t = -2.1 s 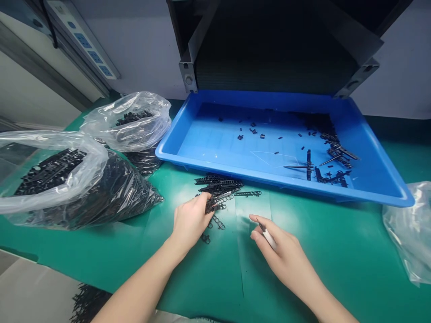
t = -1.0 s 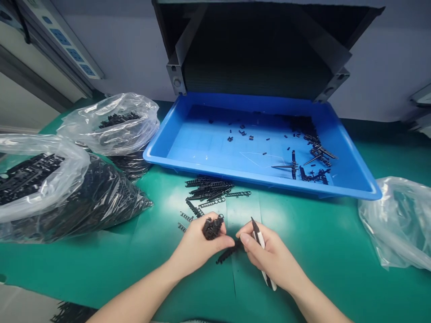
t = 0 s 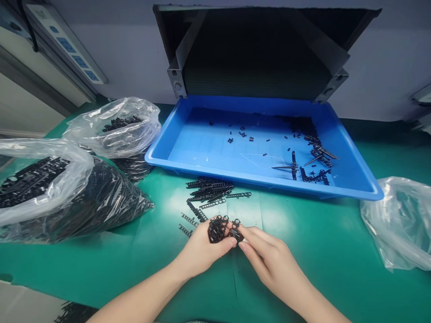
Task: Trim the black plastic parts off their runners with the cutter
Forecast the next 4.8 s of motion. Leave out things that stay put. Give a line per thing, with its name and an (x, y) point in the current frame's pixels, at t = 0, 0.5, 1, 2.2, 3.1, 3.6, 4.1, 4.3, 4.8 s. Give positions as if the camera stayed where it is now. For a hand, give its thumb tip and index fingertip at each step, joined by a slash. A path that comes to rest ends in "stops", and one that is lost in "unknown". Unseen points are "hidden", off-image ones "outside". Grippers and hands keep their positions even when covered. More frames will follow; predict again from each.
white-handled cutter: (244, 237) (249, 237) (254, 237) (261, 238) (263, 239) (244, 240) (242, 242) (242, 242) (248, 237)
large bundle of black plastic strips: (217, 230) (216, 231) (196, 215) (214, 228) (222, 237) (213, 225) (216, 228) (215, 228) (201, 216)
black plastic strip: hidden hidden hidden (237, 268) (238, 241) (235, 230) (234, 232) (234, 232) hidden
left hand: (235, 238)/(234, 232) (233, 236)/(229, 234) (189, 215)/(200, 212) (225, 225)/(215, 231) (240, 251)/(232, 242) (234, 230)/(230, 227) (234, 235)/(230, 232) (233, 234)/(230, 232) (222, 213)/(214, 226)
right hand: (243, 243)/(230, 227) (242, 242)/(229, 228) (246, 236)/(239, 221) (248, 249)/(245, 242) (245, 231)/(242, 236) (243, 242)/(230, 226) (242, 242)/(230, 229) (242, 243)/(228, 228) (241, 238)/(233, 222)

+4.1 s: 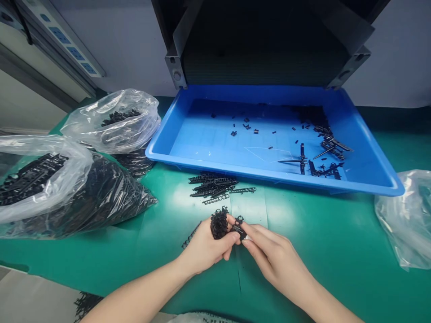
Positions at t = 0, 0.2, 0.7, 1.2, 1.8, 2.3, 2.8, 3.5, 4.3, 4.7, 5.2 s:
white-handled cutter: (247, 239) (247, 239) (253, 234) (246, 245) (258, 235) (246, 241) (246, 242) (246, 242) (246, 239) (245, 241) hidden
large bundle of black plastic strips: (220, 224) (219, 224) (204, 213) (191, 201) (217, 221) (222, 223) stops
black plastic strip: hidden hidden (222, 245) (225, 239) (236, 222) (237, 228) hidden hidden hidden hidden hidden
left hand: (238, 232)/(235, 229) (237, 231)/(234, 228) (226, 210)/(217, 222) (212, 204)/(211, 204) (241, 235)/(231, 232) (243, 235)/(233, 230) (243, 236)/(232, 231) (241, 235)/(232, 235) (241, 234)/(231, 238) (239, 234)/(231, 241) (239, 232)/(232, 237)
right hand: (247, 240)/(235, 225) (247, 241)/(233, 224) (246, 235)/(238, 219) (239, 248)/(236, 244) (250, 237)/(238, 224) (245, 243)/(232, 230) (246, 244)/(233, 230) (245, 244)/(232, 228) (246, 240)/(233, 225) stops

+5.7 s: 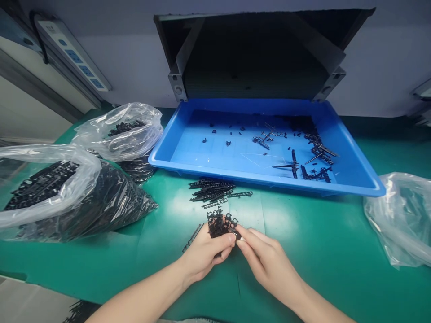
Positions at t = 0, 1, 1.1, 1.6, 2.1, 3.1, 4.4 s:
white-handled cutter: hidden (256, 240) (256, 240) (264, 238) (257, 236) (244, 241) (244, 242)
large bundle of black plastic strips: (220, 224) (174, 198) (189, 214) (213, 238) (221, 241) (221, 225) (220, 227)
black plastic strip: hidden (202, 249) (202, 249) hidden hidden (236, 231) (236, 233)
left hand: (238, 232)/(229, 241) (197, 207)/(193, 214) (201, 232)/(198, 227) (201, 240)/(207, 239) (211, 242)/(217, 240) (239, 236)/(233, 243) (239, 238)/(233, 247)
right hand: (242, 240)/(229, 225) (244, 237)/(237, 225) (244, 236)/(238, 226) (247, 232)/(242, 226) (244, 231)/(239, 225) (244, 243)/(229, 227) (244, 244)/(229, 228)

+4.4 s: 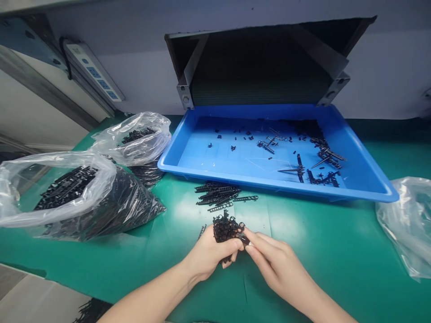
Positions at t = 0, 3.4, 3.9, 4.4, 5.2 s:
white-handled cutter: (250, 245) hidden hidden (250, 252) (285, 252)
large bundle of black plastic strips: (227, 229) (61, 188) hidden hidden hidden
small bundle of black plastic strips: (201, 232) (201, 232) (201, 232) (200, 236) (249, 223)
left hand: (246, 240)/(239, 249) (72, 193)/(73, 175) (89, 177)/(100, 166) (204, 251)/(196, 245) (222, 200)/(223, 191)

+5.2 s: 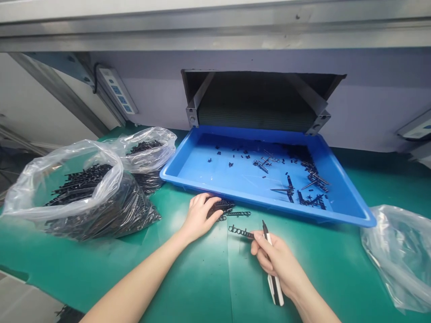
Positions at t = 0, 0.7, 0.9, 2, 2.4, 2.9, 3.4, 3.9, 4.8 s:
white-handled cutter: (271, 260) (257, 279) (259, 270) hidden hidden (249, 241) (258, 247) (244, 247) (238, 251)
small bundle of black plastic strips: (241, 232) (234, 239) (222, 232) (233, 246) (233, 246) (214, 225) (226, 242) (226, 237) (225, 238)
black plastic strip: hidden (233, 226) (233, 226) (233, 226) (233, 226) (231, 226) (231, 247) (234, 237) (231, 238)
left hand: (219, 209)/(220, 201) (236, 246)/(242, 251) (233, 238)/(229, 242) (236, 251)/(231, 250) (237, 247)/(229, 251) (223, 220)/(220, 225) (240, 261)/(224, 247) (235, 243)/(231, 245) (235, 243)/(228, 246)
right hand: (253, 229)/(254, 250) (242, 246)/(243, 278) (243, 247)/(236, 253) (243, 259)/(229, 243) (242, 261)/(228, 242) (244, 240)/(239, 223) (246, 243)/(243, 247) (245, 247)/(232, 234) (240, 255)/(230, 236)

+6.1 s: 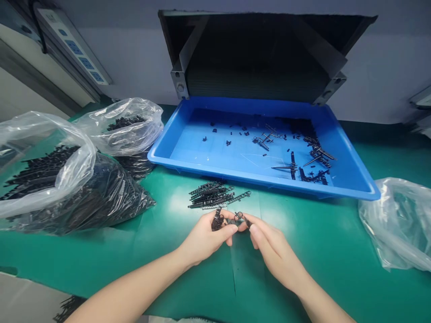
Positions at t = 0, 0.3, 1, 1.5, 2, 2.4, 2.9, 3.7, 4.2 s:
white-handled cutter: (252, 228) (245, 233) (243, 233) (243, 233) (257, 229) (258, 235) (266, 236) (245, 233) hidden
small bundle of black plastic strips: (218, 221) (223, 223) (226, 223) (226, 223) (204, 200) (223, 229) (227, 230) (220, 220) (220, 219)
left hand: (237, 226)/(234, 221) (240, 229)/(235, 222) (239, 223)/(232, 223) (239, 225)/(233, 225) (202, 203)/(201, 199) (235, 239)/(227, 239) (245, 238)/(243, 235) (237, 225)/(233, 225) (236, 223)/(232, 223)
right hand: (251, 226)/(237, 218) (245, 235)/(234, 218) (243, 234)/(232, 216) (243, 235)/(232, 219) (246, 225)/(240, 213) (241, 231)/(234, 229) (245, 222)/(251, 233) (245, 235)/(233, 218) (243, 235)/(231, 217)

